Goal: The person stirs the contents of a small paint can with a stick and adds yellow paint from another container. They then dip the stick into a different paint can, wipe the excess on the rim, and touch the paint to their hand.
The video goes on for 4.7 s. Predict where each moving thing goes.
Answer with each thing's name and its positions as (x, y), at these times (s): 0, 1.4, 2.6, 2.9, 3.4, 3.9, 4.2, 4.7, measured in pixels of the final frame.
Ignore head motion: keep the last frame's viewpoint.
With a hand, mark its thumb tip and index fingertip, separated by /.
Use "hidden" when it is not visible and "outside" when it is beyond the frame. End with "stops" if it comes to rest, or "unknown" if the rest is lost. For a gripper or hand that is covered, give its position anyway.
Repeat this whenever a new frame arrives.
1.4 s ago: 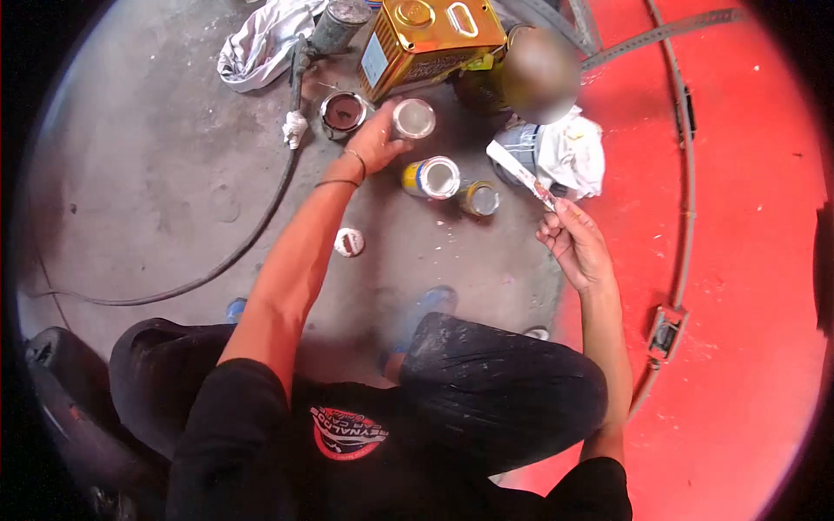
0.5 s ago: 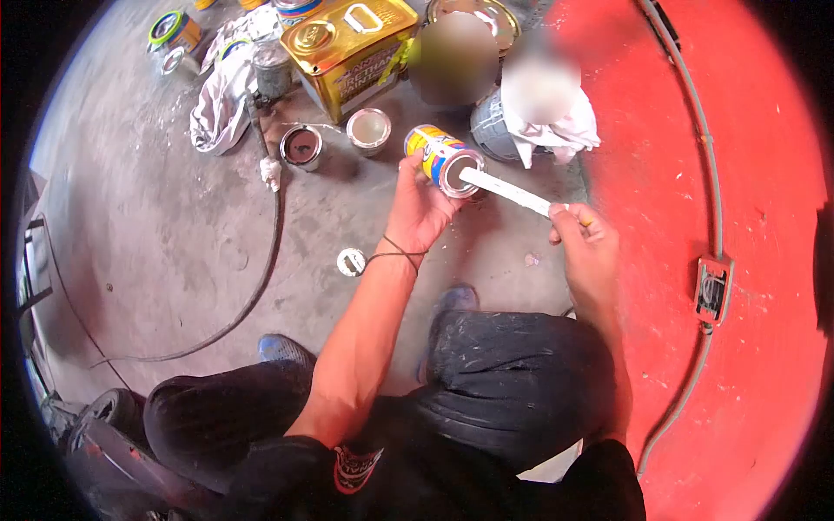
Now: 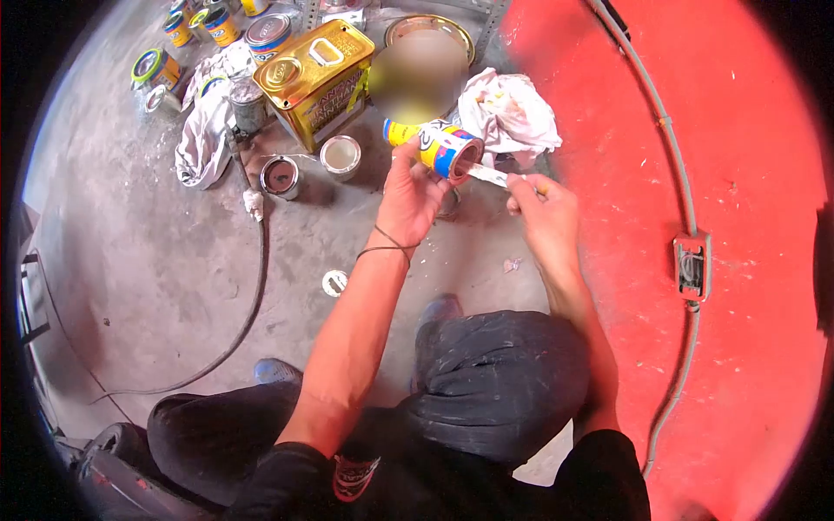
white paint stirring stick: (493, 176) (375, 178) hidden hidden hidden (364, 177) (370, 174) (382, 178)
small yellow and blue paint can: (446, 150) (363, 190) stops
round dark maroon paint lid: (279, 175) (279, 175) hidden hidden hidden (277, 176) (268, 222) (297, 216)
left hand: (411, 136)/(436, 135) (339, 191)/(364, 178) (292, 179)/(282, 160) (292, 181)/(281, 166) (287, 180)/(280, 160) (281, 187)/(266, 160) (252, 230)/(266, 210) (277, 228)/(300, 209)
right hand: (515, 178)/(508, 191) (409, 170)/(414, 161) (365, 181)/(375, 176) (360, 183)/(367, 176) (366, 183)/(374, 174) (363, 178)/(377, 174) (367, 177)/(379, 171) (401, 167)/(405, 165)

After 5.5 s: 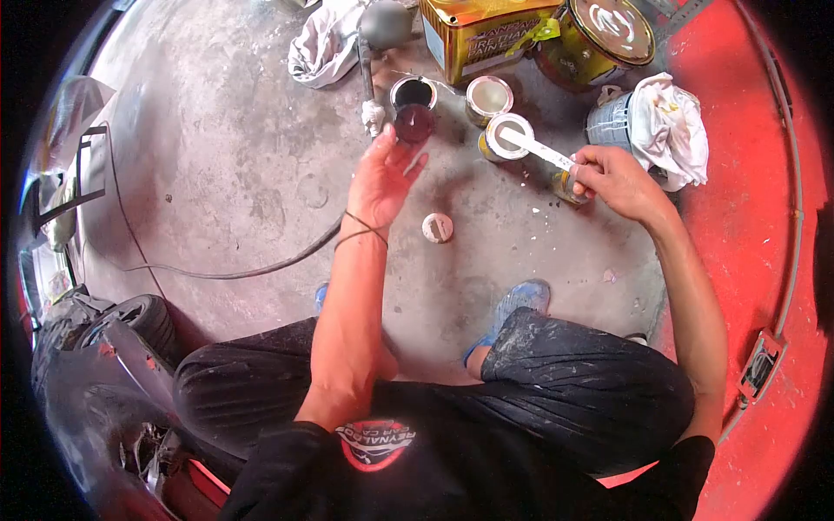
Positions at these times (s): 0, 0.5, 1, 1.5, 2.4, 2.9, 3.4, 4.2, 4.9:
white paint stirring stick: (538, 150) (541, 147) (540, 150) (535, 157) (541, 160) (541, 181) (544, 171) stops
round dark maroon paint lid: (413, 124) (411, 95) stops
left hand: (388, 128)/(402, 127) (396, 75)/(388, 81) (410, 97)/(379, 74) (442, 118)/(391, 83) (449, 120)/(431, 82) unknown
right hand: (575, 171)/(577, 181) (579, 165)/(582, 174) (574, 177)/(577, 188) (568, 188)/(569, 199) (572, 192)/(571, 205) (575, 203)/(561, 220) (579, 193)/(567, 210) (570, 185)/(562, 204) (575, 185)/(567, 208)

